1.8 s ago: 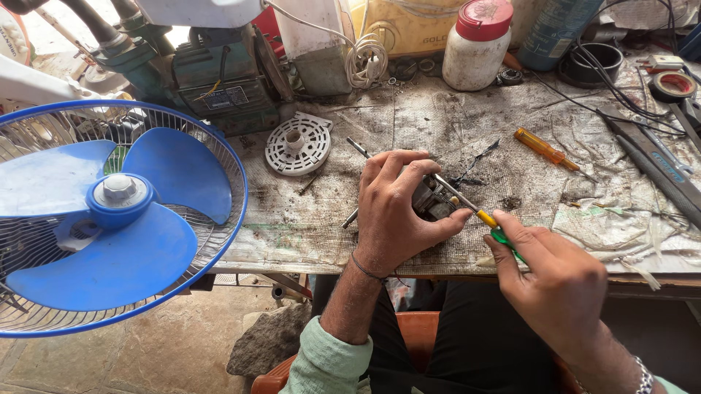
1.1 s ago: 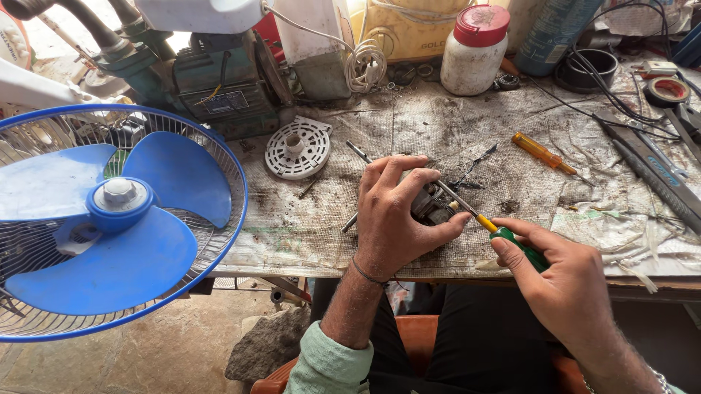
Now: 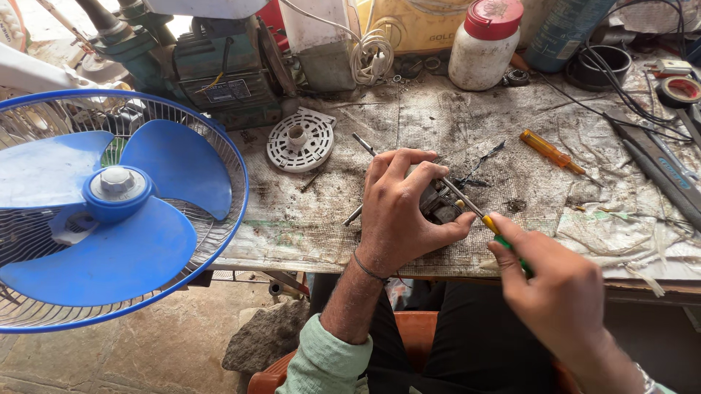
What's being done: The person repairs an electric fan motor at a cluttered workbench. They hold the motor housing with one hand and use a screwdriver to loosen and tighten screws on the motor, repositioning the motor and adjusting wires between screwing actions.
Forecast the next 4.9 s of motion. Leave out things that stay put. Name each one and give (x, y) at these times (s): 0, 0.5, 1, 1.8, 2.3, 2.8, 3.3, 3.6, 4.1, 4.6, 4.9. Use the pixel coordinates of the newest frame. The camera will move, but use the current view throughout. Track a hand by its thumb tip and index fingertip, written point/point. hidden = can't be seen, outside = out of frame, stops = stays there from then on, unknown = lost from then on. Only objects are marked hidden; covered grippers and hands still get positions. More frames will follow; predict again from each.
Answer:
green-handled screwdriver: (492, 223) (494, 227) (494, 228) (496, 224) (503, 224) (503, 226) (528, 229) (512, 230) (510, 225) (505, 226) (498, 223)
left hand: (467, 217)/(441, 174) (470, 217)/(443, 176) (470, 215)/(443, 176) (473, 219)/(446, 169) (435, 174)/(440, 171) (440, 178)/(439, 170) (426, 170)/(442, 169) (422, 168)/(444, 163) (427, 172)/(439, 173) (432, 174)/(436, 170) (433, 174)/(437, 170)
right hand: (494, 247)/(498, 215) (504, 245)/(493, 223) (503, 247)/(497, 224) (496, 241)/(500, 215) (506, 243)/(519, 215) (506, 246)/(523, 218) (543, 250)/(559, 232) (523, 250)/(536, 226) (522, 246)/(536, 225) (515, 245)/(518, 219) (498, 237)/(507, 206)

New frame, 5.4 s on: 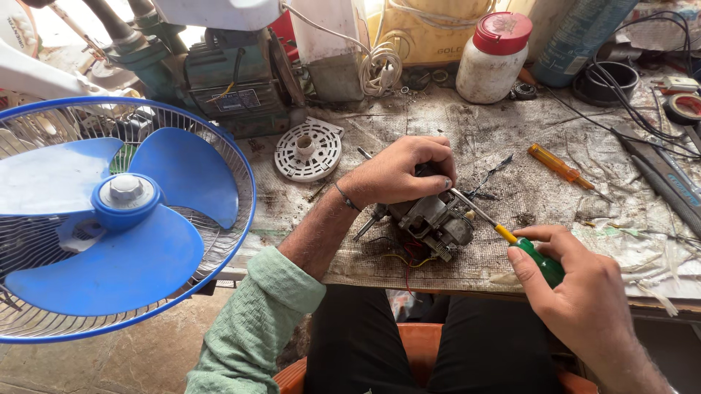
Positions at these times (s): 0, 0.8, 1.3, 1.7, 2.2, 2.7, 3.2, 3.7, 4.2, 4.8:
right hand: (511, 254)/(521, 233) (511, 254)/(522, 243) (512, 254)/(523, 234) (517, 260)/(523, 234) (519, 262)/(526, 238) (522, 262)/(531, 238) (526, 264)/(530, 237) (522, 261)/(529, 236) stops

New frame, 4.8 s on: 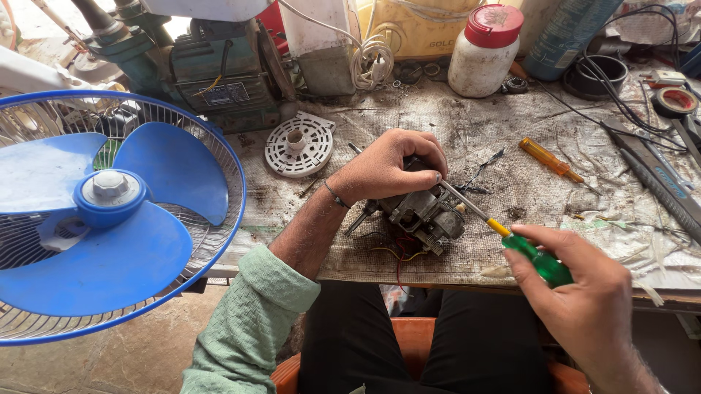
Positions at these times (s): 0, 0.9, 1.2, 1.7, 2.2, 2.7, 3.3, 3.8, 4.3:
green-handled screwdriver: (505, 232) (502, 233) (503, 234) (511, 227) (525, 206) (522, 206) (516, 207) stops
left hand: (435, 180)/(439, 178) (435, 184)/(444, 179) (436, 184)/(444, 179) (441, 183)/(445, 180) (447, 201)/(447, 189) (444, 198)/(451, 178) (438, 184)/(434, 182) (430, 193)/(428, 190) (432, 192)/(430, 190)
right hand: (509, 255)/(520, 225) (510, 254)/(526, 213) (517, 255)/(529, 216) (522, 254)/(532, 219) (525, 229)/(545, 203) (521, 230)/(542, 203) (517, 229)/(536, 205) stops

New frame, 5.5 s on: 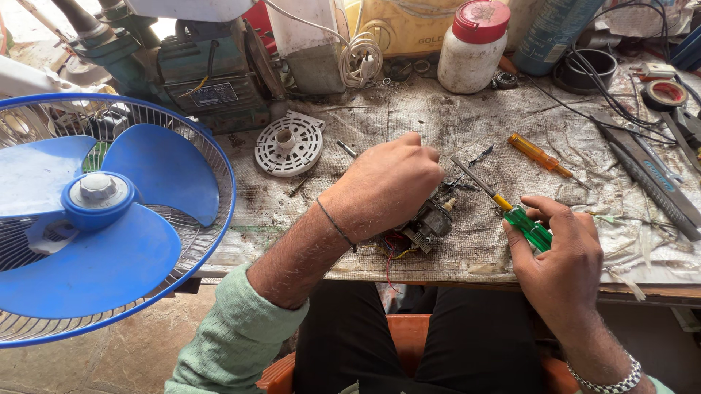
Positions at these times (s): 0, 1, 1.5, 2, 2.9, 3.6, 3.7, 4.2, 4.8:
left hand: (420, 185)/(423, 186) (422, 178)/(417, 180) (431, 186)/(425, 172) (430, 187)/(429, 188) (439, 187)/(442, 179) (450, 208)/(454, 197) (455, 215)/(458, 207) (450, 213)/(473, 199) (293, 196)/(288, 175)

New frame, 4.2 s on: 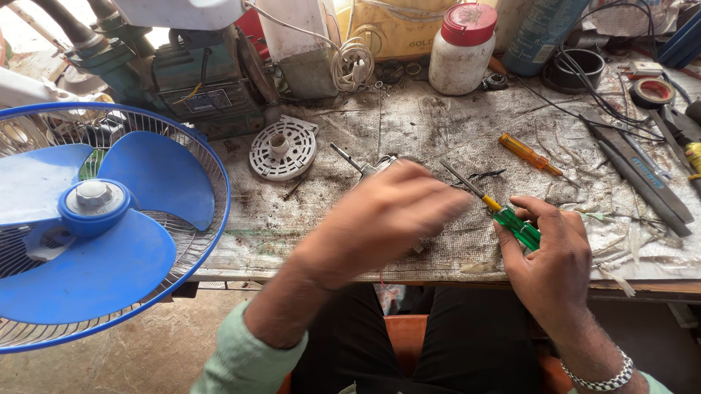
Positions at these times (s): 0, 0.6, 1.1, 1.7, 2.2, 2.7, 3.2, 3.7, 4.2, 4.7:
green-handled screwdriver: (492, 204) (497, 204) (485, 188) (480, 194) (480, 194) (480, 194) (480, 194) (478, 189) stops
metal fan motor: (399, 202) (399, 202) (399, 202) (399, 201) (390, 246) (397, 244) (397, 216) (396, 209) stops
long dark screw: hidden (292, 192) (310, 192) stops
left hand: (442, 214)/(464, 199) (289, 200)/(283, 179) (309, 200)/(306, 181) (417, 263)/(395, 176) (406, 272)/(396, 220) (401, 274)/(401, 235) (422, 287)/(393, 191) (414, 271)/(388, 183) (416, 277)/(385, 186) (418, 273)/(383, 180)
right hand: (496, 227)/(515, 200) (503, 229)/(521, 201) (492, 216)/(508, 184) (394, 326)/(409, 326) (384, 299)/(393, 294) (377, 306)/(384, 297) (384, 334)/(388, 318) (472, 215)/(484, 180) (473, 221)/(484, 197) (475, 214)/(486, 194)

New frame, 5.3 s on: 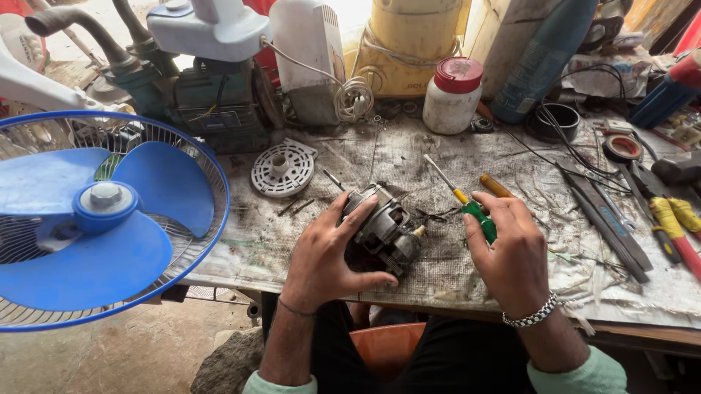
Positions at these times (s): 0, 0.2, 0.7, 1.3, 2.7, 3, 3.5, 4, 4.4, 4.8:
green-handled screwdriver: (462, 198) (455, 201) (457, 205) (453, 201) (461, 202) (477, 199) (492, 202) (472, 215) (466, 220) (460, 246)
metal fan motor: (380, 223) (382, 225) (382, 222) (381, 223) (380, 236) (378, 237) (393, 221) (397, 206) (395, 203) (390, 210)
left hand: (398, 287)/(374, 197) (399, 287)/(375, 197) (391, 276)/(345, 186) (334, 251)/(319, 246) (359, 213)/(355, 207) (408, 301)/(346, 199) (428, 262)/(370, 171) (425, 243)/(376, 157) (415, 232)/(364, 169) (405, 234)/(363, 162)
right hand: (468, 215)/(477, 193) (466, 218)/(474, 196) (473, 221)/(482, 198) (467, 222)/(462, 202) (483, 228)/(484, 204) (503, 225)/(507, 199) (533, 235)/(538, 213) (510, 244)/(509, 221) (506, 247)/(506, 222) (503, 274)/(496, 250)

